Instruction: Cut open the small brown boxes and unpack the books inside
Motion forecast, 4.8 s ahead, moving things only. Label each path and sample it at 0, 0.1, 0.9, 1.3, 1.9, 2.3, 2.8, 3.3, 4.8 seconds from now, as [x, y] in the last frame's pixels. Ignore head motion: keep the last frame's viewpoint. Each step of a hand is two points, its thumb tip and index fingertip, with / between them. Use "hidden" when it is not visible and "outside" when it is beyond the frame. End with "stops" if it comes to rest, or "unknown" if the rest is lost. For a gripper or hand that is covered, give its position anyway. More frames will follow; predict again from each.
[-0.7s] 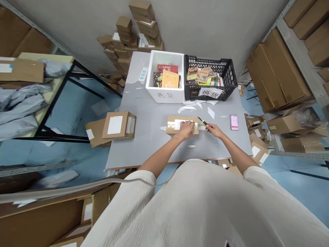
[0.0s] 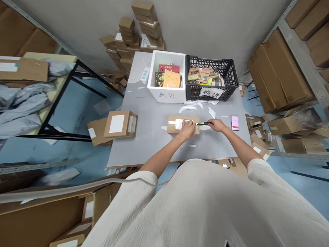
small brown cardboard box: [184, 125] [183, 125] [183, 125] [183, 125] [184, 124] [183, 124] [183, 124] [184, 125] [191, 121]
yellow and black utility knife: [204, 124] [204, 124] [205, 128] [205, 131] [206, 127] [205, 128] [210, 125] [199, 126] [207, 125]
left hand: [193, 134]/[196, 126] [193, 134]/[196, 126] [192, 135]/[196, 127] [192, 134]/[196, 126] [190, 126]/[194, 117] [191, 124]/[193, 116] [191, 126]/[192, 119] [175, 134]/[173, 124] [178, 131]/[178, 124]
right hand: [208, 124]/[206, 124] [207, 123]/[205, 123] [207, 130]/[208, 131] [207, 132]/[208, 133] [207, 130]/[205, 127] [206, 131]/[204, 126] [210, 128]/[211, 125] [198, 129]/[198, 126] [206, 127]/[206, 127]

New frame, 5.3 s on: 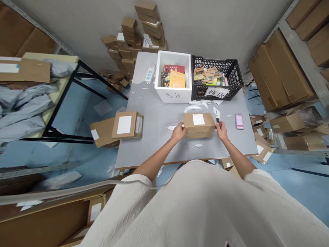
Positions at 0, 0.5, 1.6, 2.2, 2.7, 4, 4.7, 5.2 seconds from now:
small brown cardboard box: [199, 125] [199, 125] [198, 118] stops
yellow and black utility knife: [217, 120] [217, 117] [200, 116] [194, 115] [195, 114] [197, 115] [205, 116] [219, 116]
left hand: [186, 128]/[184, 124] [184, 125]/[183, 118] [192, 134]/[195, 123] [193, 133]/[195, 122] [193, 132]/[196, 121] [193, 133]/[196, 121] [193, 131]/[195, 121] [197, 126]/[196, 119]
right hand: [216, 123]/[216, 122] [216, 119]/[216, 118] [202, 117]/[200, 117] [197, 115]/[198, 117] [196, 114]/[197, 116] [199, 115]/[200, 117] [207, 116]/[207, 118] [220, 117]/[221, 119]

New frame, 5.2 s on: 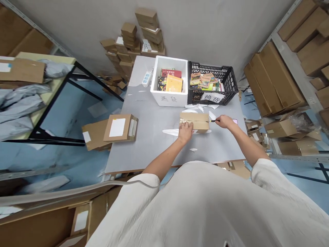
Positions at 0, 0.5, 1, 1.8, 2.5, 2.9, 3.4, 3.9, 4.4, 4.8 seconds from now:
yellow and black utility knife: [214, 121] [219, 123] [216, 122] [212, 123] [217, 127] [215, 126] [213, 125] [213, 124] [213, 124] [219, 122]
left hand: [193, 130]/[192, 123] [197, 129]/[199, 123] [197, 130]/[199, 122] [197, 131]/[198, 123] [198, 130]/[200, 121] [196, 122]/[199, 115] stops
right hand: [216, 122]/[216, 124] [223, 123]/[223, 127] [217, 124]/[217, 126] [215, 125]/[214, 127] [217, 127]/[217, 129] [217, 128]/[213, 126] [215, 127]/[212, 124] [215, 127]/[212, 123] [215, 127]/[212, 123] [220, 125]/[219, 120]

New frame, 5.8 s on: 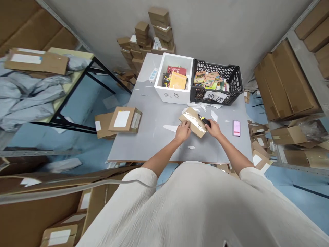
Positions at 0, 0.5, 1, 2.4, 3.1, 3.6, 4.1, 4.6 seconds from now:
small brown cardboard box: [194, 121] [200, 119] [207, 117] [209, 124] [192, 126] stops
yellow and black utility knife: [205, 121] [210, 120] [216, 123] [226, 123] [211, 129] [213, 127] [211, 126] [214, 131]
left hand: [189, 128]/[191, 122] [200, 126]/[200, 119] [212, 129]/[208, 118] [203, 136]/[213, 128] [200, 135]/[202, 128] stops
right hand: [205, 124]/[205, 121] [209, 124]/[210, 122] [214, 125]/[214, 124] [224, 126]/[225, 126] [209, 129]/[209, 130] [216, 128]/[215, 129] [214, 125]/[212, 126] [217, 130]/[214, 131]

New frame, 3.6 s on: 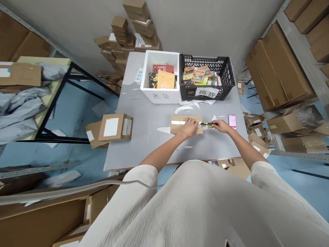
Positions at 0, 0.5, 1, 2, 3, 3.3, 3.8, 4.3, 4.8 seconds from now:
yellow and black utility knife: [208, 124] [206, 123] [210, 128] [210, 126] [210, 127] [210, 127] [212, 126] [210, 126] [216, 130]
left hand: [196, 134]/[198, 125] [196, 135]/[197, 125] [196, 135]/[198, 126] [192, 125]/[196, 117] [193, 123]/[196, 117] [193, 123]/[196, 118] [193, 123]/[196, 118] [193, 122]/[196, 117] [187, 129]/[188, 123]
right hand: [211, 125]/[210, 125] [209, 122]/[207, 123] [212, 127]/[209, 128] [212, 128]/[209, 126] [211, 129]/[209, 125] [211, 129]/[210, 125] [213, 128]/[211, 123] [211, 128]/[209, 124] [217, 133]/[218, 130]

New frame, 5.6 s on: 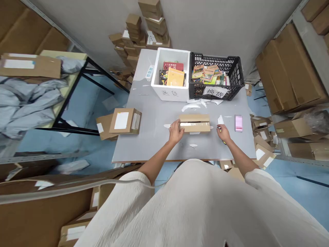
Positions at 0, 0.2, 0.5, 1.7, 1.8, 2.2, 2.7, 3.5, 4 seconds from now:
left hand: [183, 129]/[181, 119] [183, 129]/[180, 115] [184, 129]/[181, 117] [183, 137]/[181, 127] [182, 136]/[179, 127] [186, 135]/[185, 113] [186, 134]/[184, 114] [187, 136]/[184, 115] [186, 137]/[184, 116]
right hand: [217, 129]/[216, 126] [209, 125]/[206, 122] [205, 119]/[201, 113] [201, 124]/[199, 113] [201, 124]/[199, 112] [210, 123]/[209, 110] [214, 125]/[212, 119] unknown

